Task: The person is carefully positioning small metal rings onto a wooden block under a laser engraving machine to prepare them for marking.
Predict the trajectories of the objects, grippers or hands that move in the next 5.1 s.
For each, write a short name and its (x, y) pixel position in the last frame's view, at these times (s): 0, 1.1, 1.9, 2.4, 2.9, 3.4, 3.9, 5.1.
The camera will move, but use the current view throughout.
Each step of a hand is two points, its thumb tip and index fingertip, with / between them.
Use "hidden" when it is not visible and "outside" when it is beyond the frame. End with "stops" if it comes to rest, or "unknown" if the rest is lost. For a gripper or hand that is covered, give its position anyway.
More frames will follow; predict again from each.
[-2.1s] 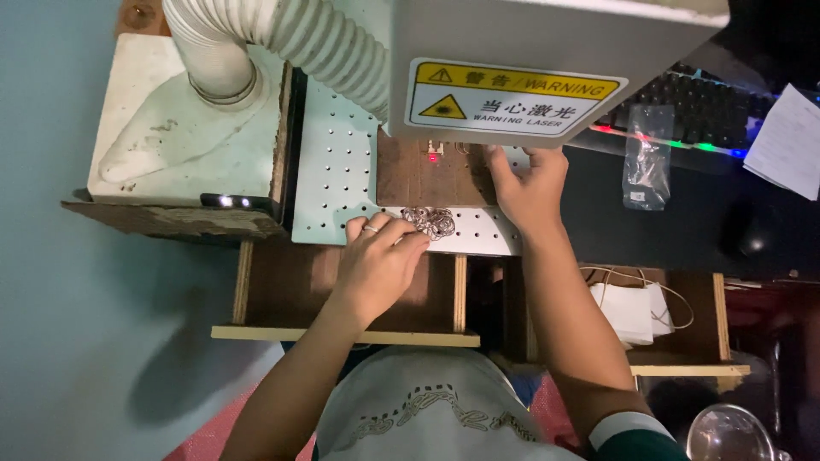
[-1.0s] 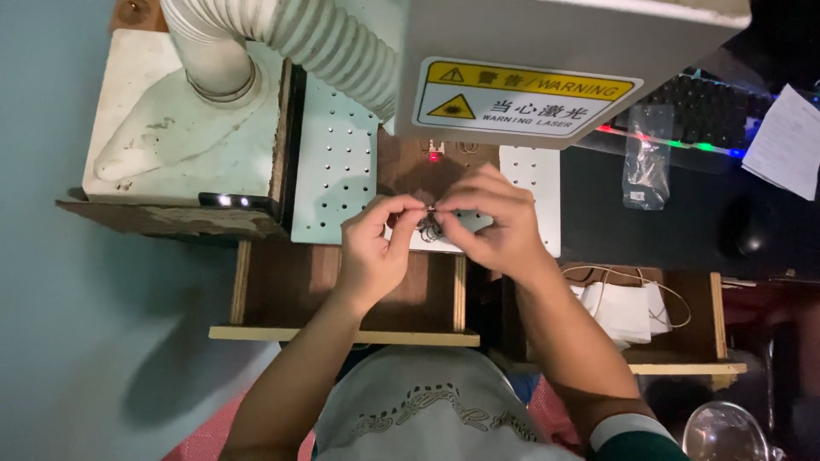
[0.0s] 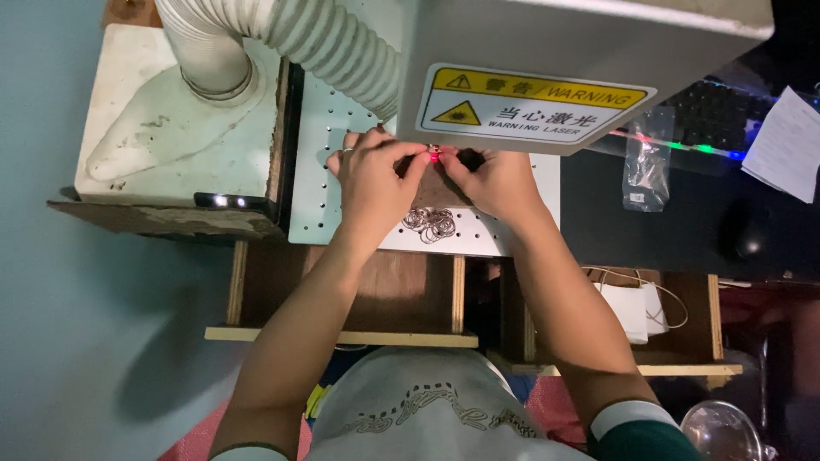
left hand: (423, 154)/(421, 153) (421, 157)/(419, 149) (396, 210)/(374, 154) (398, 208)/(373, 154) (398, 208)/(373, 154) (396, 208)/(373, 154) (398, 208)/(373, 155) (422, 175)/(417, 164)
right hand: (448, 165)/(453, 158) (450, 159)/(450, 149) (482, 215)/(492, 162) (477, 217)/(494, 165) (461, 150)/(477, 181) (434, 152)/(446, 143) (429, 154)/(443, 156) (451, 167)/(447, 156)

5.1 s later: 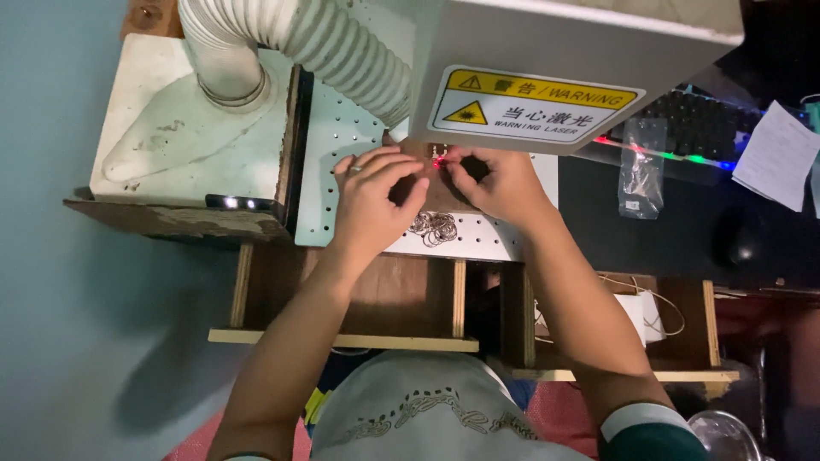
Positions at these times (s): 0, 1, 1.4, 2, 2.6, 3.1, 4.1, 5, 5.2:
left hand: (427, 180)/(423, 169) (428, 162)/(429, 159) (429, 162)/(429, 161) (429, 165)/(427, 158) (399, 201)/(381, 156) (402, 212)/(381, 157) stops
right hand: (455, 173)/(451, 162) (451, 164)/(453, 157) (455, 167)/(450, 160) (452, 167)/(448, 153) (486, 218)/(511, 155) (476, 221)/(494, 171) stops

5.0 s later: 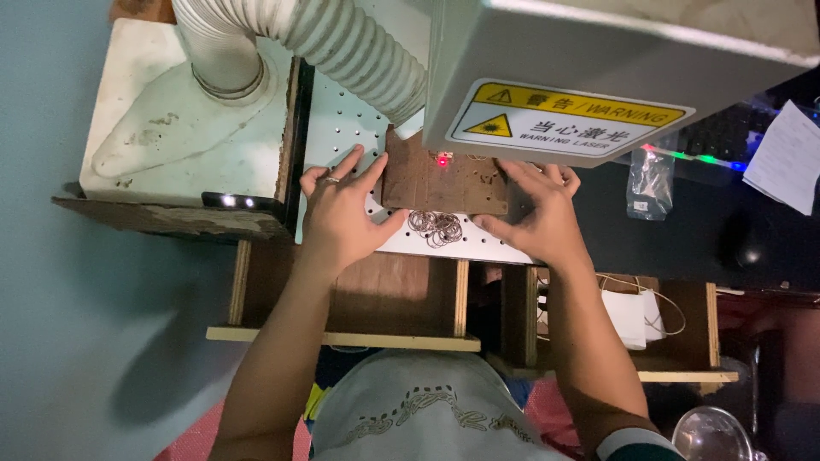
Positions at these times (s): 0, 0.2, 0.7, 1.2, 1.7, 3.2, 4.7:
small metal ring: hidden hidden hidden hidden hidden (441, 179) (443, 159)
left hand: (405, 212)/(384, 156) (404, 212)/(384, 157) (404, 217)/(379, 154) (405, 219)/(378, 153) (401, 217)/(382, 153) (432, 190)/(430, 177) (433, 161)/(431, 156)
right hand: (479, 221)/(501, 164) (478, 221)/(499, 164) (491, 221)/(514, 167) (512, 194)/(528, 159) (453, 162)/(454, 154) (450, 184)/(447, 183) (455, 169)/(454, 161)

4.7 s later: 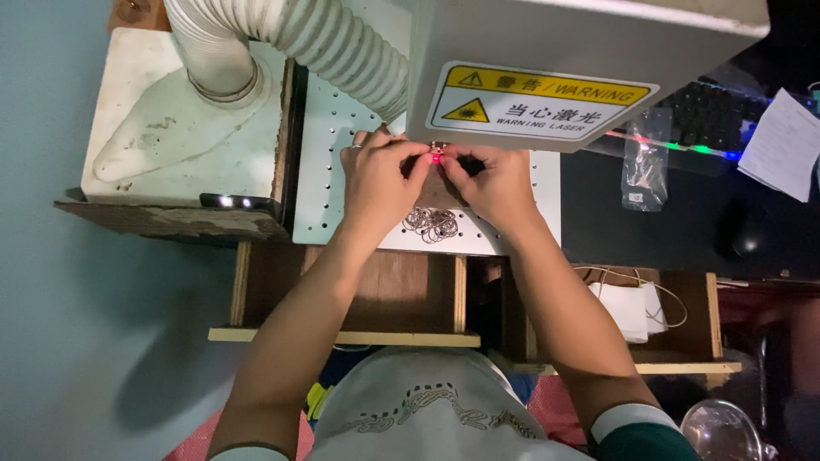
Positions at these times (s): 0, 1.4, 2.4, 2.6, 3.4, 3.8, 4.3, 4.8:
small metal ring: (436, 155) (436, 157) (436, 157) (436, 157) (436, 157) (436, 157) (458, 142) (458, 151)
left hand: (425, 158)/(424, 152) (399, 211)/(379, 154) (398, 212)/(377, 155) (401, 215)/(376, 153) (399, 211)/(374, 155) (400, 212)/(378, 155) (398, 212)/(378, 156) (394, 208)/(380, 161)
right hand: (448, 165)/(447, 157) (477, 214)/(501, 163) (476, 217)/(500, 163) (476, 218)/(501, 162) (486, 209)/(511, 162) (508, 168)/(521, 168) (459, 144)/(460, 145) (464, 167)/(464, 163)

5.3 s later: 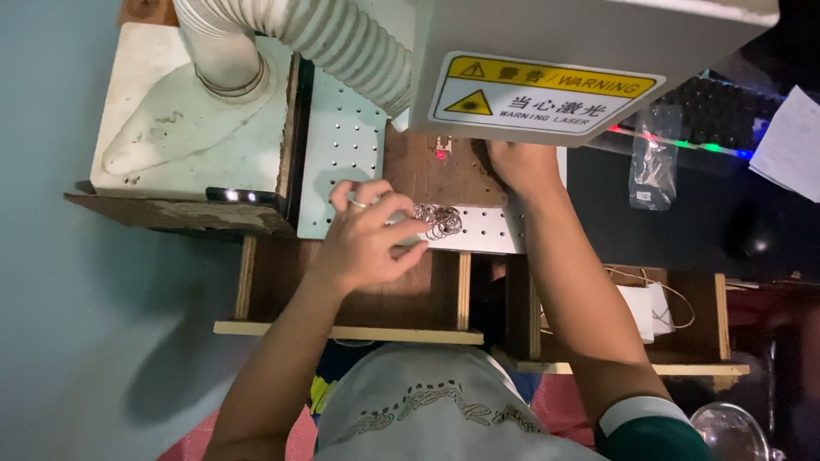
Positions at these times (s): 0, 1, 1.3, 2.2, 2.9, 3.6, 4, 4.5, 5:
small metal ring: (428, 228) (434, 209) (442, 202) (445, 151) stops
left hand: (425, 239)/(423, 231) (432, 207)/(431, 204) (439, 200)/(436, 197) (434, 153)/(435, 150) (434, 154)/(432, 152) (434, 153)/(432, 152) (430, 163)/(425, 147) (408, 204)/(383, 150) (409, 204)/(386, 148)
right hand: (486, 120)/(495, 107) (486, 157)/(486, 145) (448, 204)/(443, 204) (458, 156)/(459, 148) (455, 159)/(462, 153) (455, 157)/(458, 150) (472, 162)/(476, 146) (488, 200)/(504, 159) (488, 201)/(504, 159)

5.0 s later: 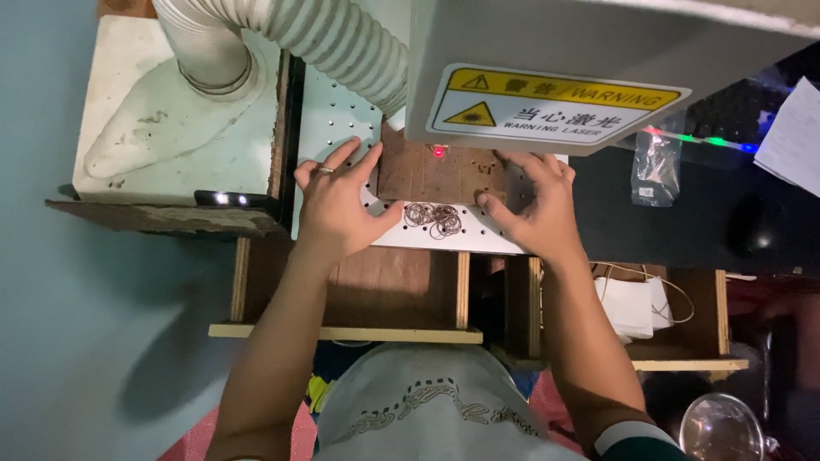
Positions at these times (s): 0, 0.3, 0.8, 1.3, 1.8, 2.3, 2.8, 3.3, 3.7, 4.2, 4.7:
small metal ring: hidden hidden hidden hidden hidden hidden hidden (438, 220) (444, 211) (450, 201) (448, 197)
left hand: (404, 205)/(378, 147) (404, 207)/(378, 149) (402, 205)/(378, 149) (403, 211)/(374, 147) (406, 208)/(373, 147) (404, 209)/(380, 151) (405, 206)/(382, 154) (402, 205)/(383, 156) (401, 206)/(397, 187) (444, 211)/(450, 208) (435, 196)/(440, 192)
right hand: (485, 201)/(501, 157) (483, 201)/(501, 159) (481, 202)/(501, 157) (489, 200)/(506, 155) (506, 179)/(523, 153) (443, 153)/(446, 152) (482, 150)/(477, 149) (439, 242)/(442, 238) (452, 204)/(448, 205) (452, 198)/(450, 191) (448, 202)/(459, 186)

